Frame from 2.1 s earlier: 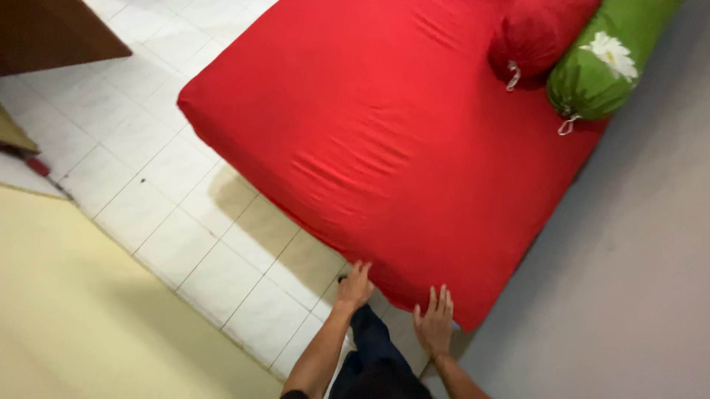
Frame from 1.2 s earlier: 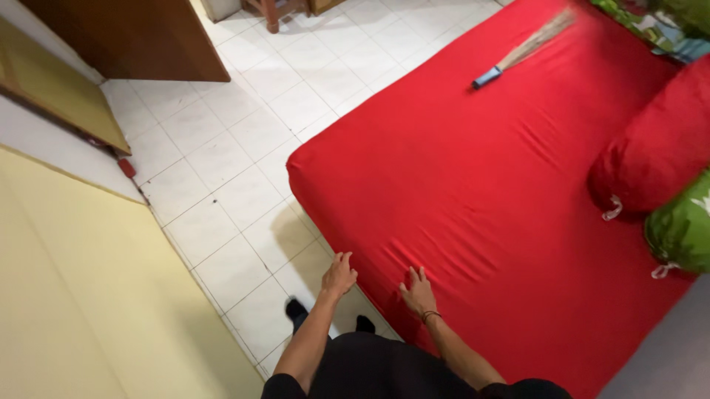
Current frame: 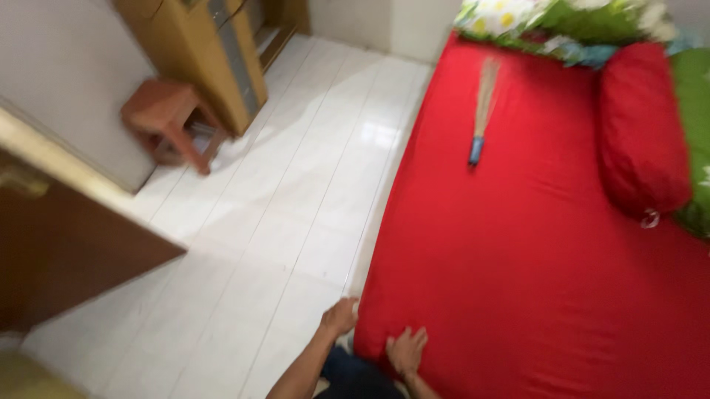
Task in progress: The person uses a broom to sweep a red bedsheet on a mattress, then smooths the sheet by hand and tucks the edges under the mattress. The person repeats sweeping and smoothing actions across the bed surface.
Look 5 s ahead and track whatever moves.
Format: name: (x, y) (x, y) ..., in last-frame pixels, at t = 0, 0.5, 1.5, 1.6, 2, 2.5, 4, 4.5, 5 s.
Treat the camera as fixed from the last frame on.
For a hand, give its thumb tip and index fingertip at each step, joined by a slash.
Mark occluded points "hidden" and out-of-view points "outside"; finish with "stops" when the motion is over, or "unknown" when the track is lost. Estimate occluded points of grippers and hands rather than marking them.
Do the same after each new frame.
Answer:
stick broom with blue handle: (483, 113) (483, 113) (483, 113) (483, 113) (470, 109) (503, 154) (506, 127) (464, 86) (504, 119)
left hand: (357, 314)/(357, 297) (347, 245)/(353, 237) (365, 145)/(372, 146) (375, 142)/(381, 141) (418, 125)/(429, 124) (429, 132)/(452, 127) (437, 98)/(454, 93) (432, 95)/(451, 93) (431, 89)/(443, 87)
right hand: (384, 334)/(409, 318) (372, 291)/(386, 294) (390, 160)/(402, 169) (405, 153)/(419, 162) (450, 138)/(469, 146) (450, 162)/(458, 177) (457, 131)/(459, 140) (431, 110)/(440, 118) (457, 122)/(465, 136)

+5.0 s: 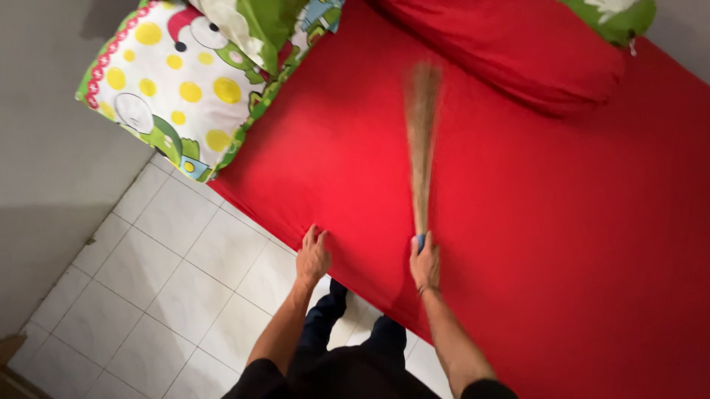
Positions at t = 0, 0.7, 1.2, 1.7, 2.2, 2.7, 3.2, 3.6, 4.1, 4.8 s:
stick broom with blue handle: (420, 164) (398, 166) (346, 227) (450, 191) (349, 230) (517, 256) (369, 208) (492, 239) (626, 366) (592, 351)
left hand: (325, 250)/(325, 229) (323, 257)/(317, 241) (323, 256)/(314, 235) (325, 247)/(321, 238) (334, 255)/(321, 231) (361, 265)/(365, 235) (364, 259)/(366, 226) (396, 268)/(412, 244) (439, 287)/(461, 255) (435, 285)/(464, 266)
right hand: (412, 237)/(429, 229) (410, 254)/(424, 241) (386, 297)/(397, 277) (427, 263)/(443, 257) (382, 312)/(395, 292) (456, 301)/(469, 303) (393, 293)/(405, 273) (458, 314)/(475, 308) (517, 371)/(533, 384) (500, 381)/(521, 391)

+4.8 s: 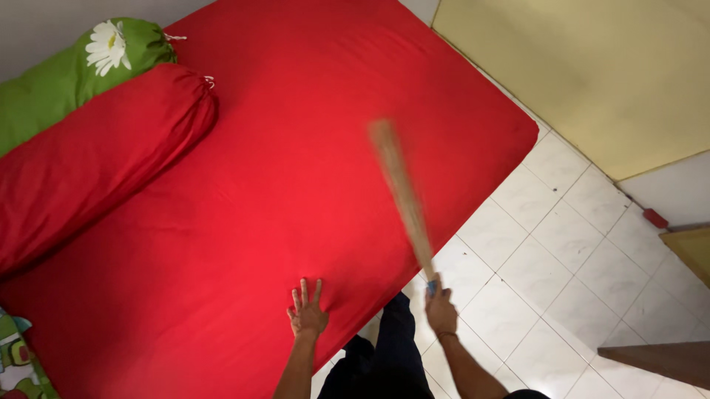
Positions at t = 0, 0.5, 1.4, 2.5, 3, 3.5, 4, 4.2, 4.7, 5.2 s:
stick broom with blue handle: (408, 208) (409, 178) (465, 169) (337, 125) (308, 144) (269, 89) (308, 81) (351, 50) (239, 78) (320, 28)
left hand: (327, 316)/(319, 279) (325, 315)/(318, 281) (339, 326)/(327, 305) (311, 274)/(297, 267) (308, 269)/(294, 257) (285, 205)/(272, 194) (284, 204)/(276, 200) (283, 206)/(274, 202) (283, 203)/(276, 198) (287, 209)/(276, 197)
right hand: (425, 287)/(439, 269) (413, 261)/(426, 247) (438, 232)/(459, 225) (349, 184)/(359, 172) (327, 191)/(336, 181) (297, 143)/(307, 134) (332, 126)/(341, 123) (355, 94)/(367, 92) (279, 120)/(286, 107) (339, 68)/(350, 66)

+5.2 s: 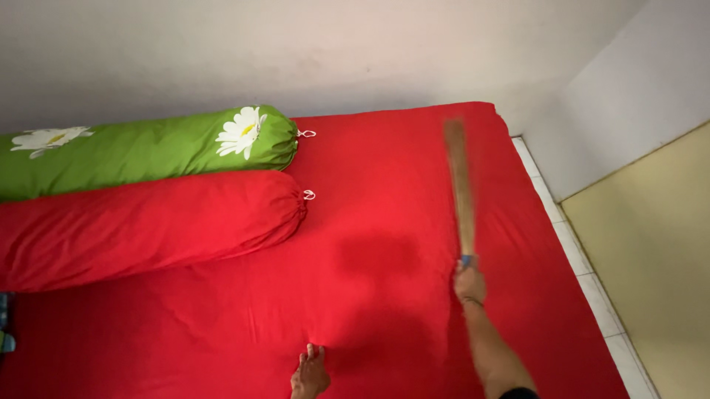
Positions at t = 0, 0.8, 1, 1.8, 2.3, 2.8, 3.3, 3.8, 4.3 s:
stick broom with blue handle: (463, 203) (366, 193) (470, 202) (580, 375) (311, 395) (250, 378) outside outside (192, 389)
red bedsheet: (344, 272) (344, 272) (344, 272) (344, 272) (344, 272) (344, 272) (344, 272) (344, 272) outside
left hand: (324, 372)/(322, 343) (324, 376)/(323, 342) (323, 376)/(323, 342) outside outside outside outside outside outside
right hand: (460, 256)/(473, 255) (382, 245)/(393, 234) (454, 249)/(467, 251) outside outside outside outside outside outside

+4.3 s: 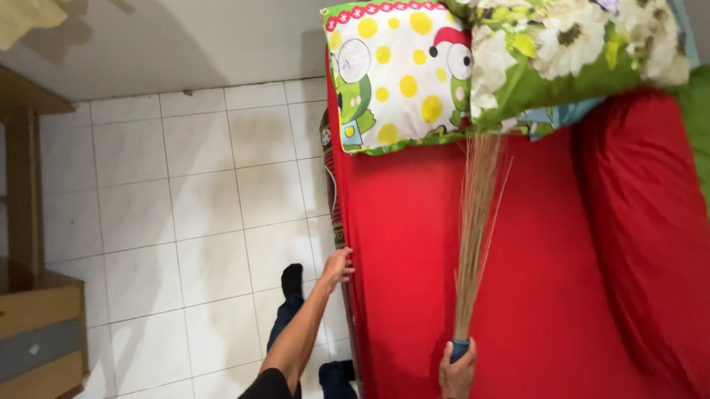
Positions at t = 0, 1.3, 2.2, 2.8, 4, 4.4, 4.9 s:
stick broom with blue handle: (472, 253) (437, 225) stops
red bedsheet: (499, 277) (461, 235) (459, 262) (476, 306) outside outside outside
left hand: (350, 246)/(352, 248) (349, 168)/(347, 172) (352, 243)/(361, 252) (368, 304)/(369, 307) outside outside outside
right hand: (448, 336)/(477, 330) (356, 212)/(366, 199) (362, 289)/(361, 268) (382, 369)/(378, 349) outside outside outside

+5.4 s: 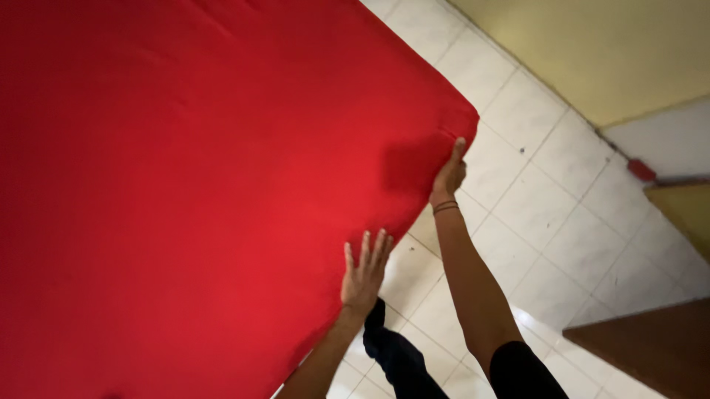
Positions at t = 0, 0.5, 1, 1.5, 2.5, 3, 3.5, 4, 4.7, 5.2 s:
red bedsheet: (211, 177) (194, 216) stops
left hand: (377, 266)/(389, 236) (335, 328)/(333, 308) outside outside outside outside outside outside outside outside
right hand: (462, 143)/(446, 149) (432, 206)/(459, 215) (229, 384)/(242, 353) outside outside outside outside outside outside outside

